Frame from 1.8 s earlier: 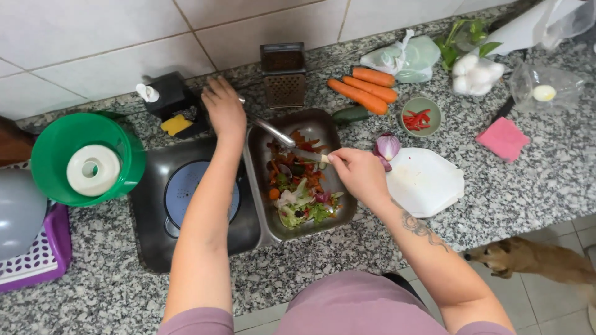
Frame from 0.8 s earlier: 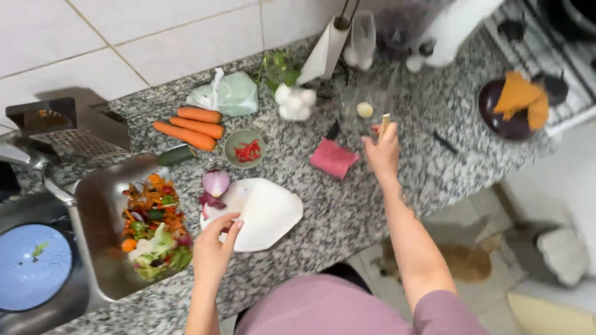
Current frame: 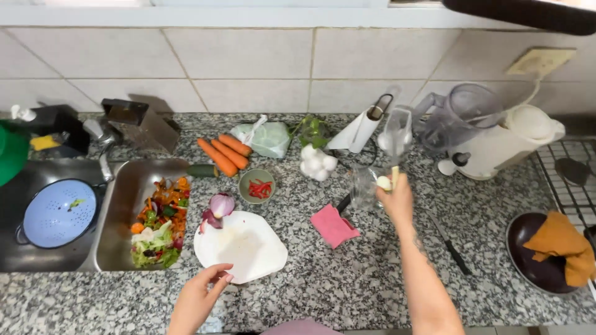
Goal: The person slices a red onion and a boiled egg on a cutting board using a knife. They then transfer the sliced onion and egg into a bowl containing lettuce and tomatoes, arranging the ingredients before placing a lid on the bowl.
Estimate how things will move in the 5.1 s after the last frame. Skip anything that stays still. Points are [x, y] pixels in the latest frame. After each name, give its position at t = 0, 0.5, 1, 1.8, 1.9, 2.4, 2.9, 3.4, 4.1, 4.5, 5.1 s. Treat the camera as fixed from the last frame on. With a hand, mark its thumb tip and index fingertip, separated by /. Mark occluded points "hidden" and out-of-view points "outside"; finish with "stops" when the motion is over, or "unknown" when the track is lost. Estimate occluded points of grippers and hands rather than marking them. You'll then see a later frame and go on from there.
knife with pale wooden handle: [395, 166] [237, 210] [131, 176] [122, 170] [122, 170] [93, 188] [89, 205] [43, 214] [46, 214] [47, 216] [48, 219]
peeled boiled egg: [384, 183] [213, 226] [109, 195] [103, 185] [102, 187] [69, 206] [73, 206] [75, 203] [70, 203] [71, 204] [63, 204]
chrome faucet lever: [95, 128] [95, 128] [94, 125] [85, 125] [75, 127] [34, 130] stops
left hand: [227, 274]/[231, 268] [66, 195]/[56, 181] [113, 134]/[102, 119] [101, 132]/[101, 117] [90, 143]/[93, 118] [59, 219]/[65, 190] [51, 210]/[79, 196] [53, 204]/[82, 197] [47, 204]/[78, 193] [46, 205]/[78, 194] [41, 205]/[71, 192]
right hand: [376, 188]/[390, 179] [210, 231]/[230, 227] [98, 199]/[125, 191] [92, 189]/[112, 181] [94, 192]/[113, 184] [58, 216]/[88, 203] [82, 223]/[96, 223] [52, 243]/[38, 225] [54, 243]/[40, 224] stops

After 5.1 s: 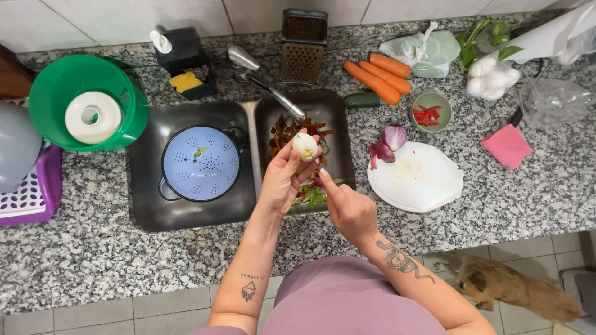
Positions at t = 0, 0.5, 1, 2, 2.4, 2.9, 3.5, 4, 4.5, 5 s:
knife with pale wooden handle: [316, 164] [315, 164] [316, 168] [278, 298] outside outside outside outside outside outside
peeled boiled egg: [304, 146] [303, 148] [304, 155] outside outside outside outside outside outside outside
left hand: [298, 149]/[305, 131] [289, 149]/[305, 136] [296, 151]/[310, 141] outside/[254, 323] outside outside outside outside outside outside
right hand: [332, 191]/[319, 172] [331, 187]/[319, 169] [333, 192]/[322, 175] [301, 331]/[301, 315] outside outside outside outside outside outside

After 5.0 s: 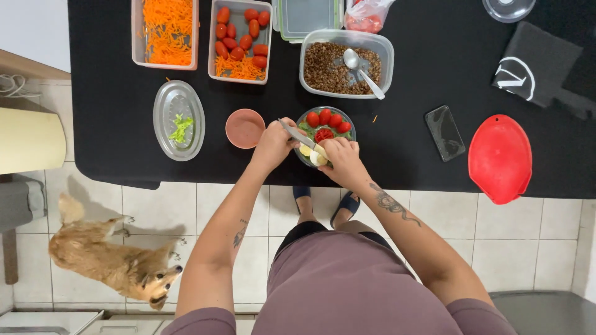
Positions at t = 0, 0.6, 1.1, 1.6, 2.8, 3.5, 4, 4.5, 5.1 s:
knife with pale wooden handle: [304, 140] [312, 136] [406, 157] [364, 239] outside outside outside stops
left hand: [299, 146]/[301, 137] [302, 147]/[304, 141] [284, 183]/[278, 169] [357, 321]/[363, 315] outside outside outside outside outside
right hand: [322, 169]/[321, 149] [326, 168]/[334, 156] [397, 191]/[416, 190] [395, 271]/[398, 250] outside outside outside outside outside

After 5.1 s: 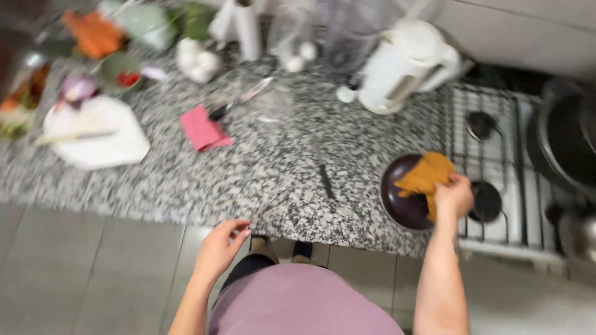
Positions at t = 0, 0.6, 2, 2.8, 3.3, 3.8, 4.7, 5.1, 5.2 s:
orange cloth: [427, 179] [278, 212] outside outside outside outside hidden hidden hidden
left hand: [249, 230]/[251, 222] [220, 316]/[218, 304] outside outside outside outside outside outside outside
right hand: [439, 182]/[452, 178] [267, 203]/[274, 187] outside outside outside outside outside outside outside

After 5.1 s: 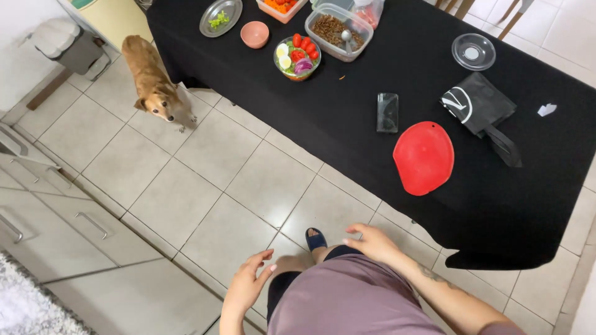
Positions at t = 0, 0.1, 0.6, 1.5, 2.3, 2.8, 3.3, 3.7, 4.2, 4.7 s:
peeled boiled egg: [285, 62] [285, 62] [285, 62] [285, 62] [290, 58] [289, 59] [290, 59] [296, 64] [347, 66] [394, 52]
boiled egg half: [282, 51] [282, 51] [282, 51] [282, 51] [292, 45] [291, 46] [292, 46] [301, 53] [355, 55] [398, 42]
clear bowl of salad: [297, 57] [297, 57] [297, 57] [299, 55] [305, 54] [304, 55] [305, 56] [313, 63] [364, 69] [408, 53]
left hand: [273, 265]/[273, 252] [260, 246]/[260, 235] [197, 130]/[204, 128] [275, 61]/[274, 58] [281, 58]/[281, 51] [283, 61]/[281, 54] [283, 62]/[281, 55] [290, 67]/[292, 60] [339, 66]/[343, 60] [387, 48]/[383, 49]
right hand: [344, 241]/[345, 234] [317, 213]/[318, 208] [258, 112]/[260, 114] [325, 64]/[325, 60] [329, 64]/[329, 57] [327, 55]/[329, 54] [327, 57]/[329, 57] [333, 68]/[335, 67] [384, 81]/[388, 79] [427, 63]/[428, 60]

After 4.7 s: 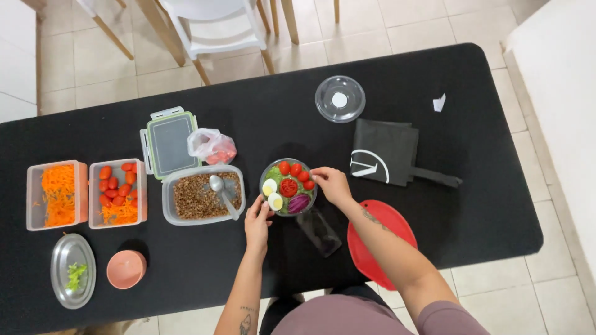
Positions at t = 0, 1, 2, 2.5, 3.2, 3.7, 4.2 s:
clear round lid with white label: [340, 99] [316, 231] [226, 333] outside outside outside outside
left hand: [266, 204]/[261, 197] [267, 291]/[263, 276] outside outside outside outside outside
right hand: [312, 178]/[311, 173] [301, 226]/[296, 227] [234, 328]/[235, 332] outside outside outside outside

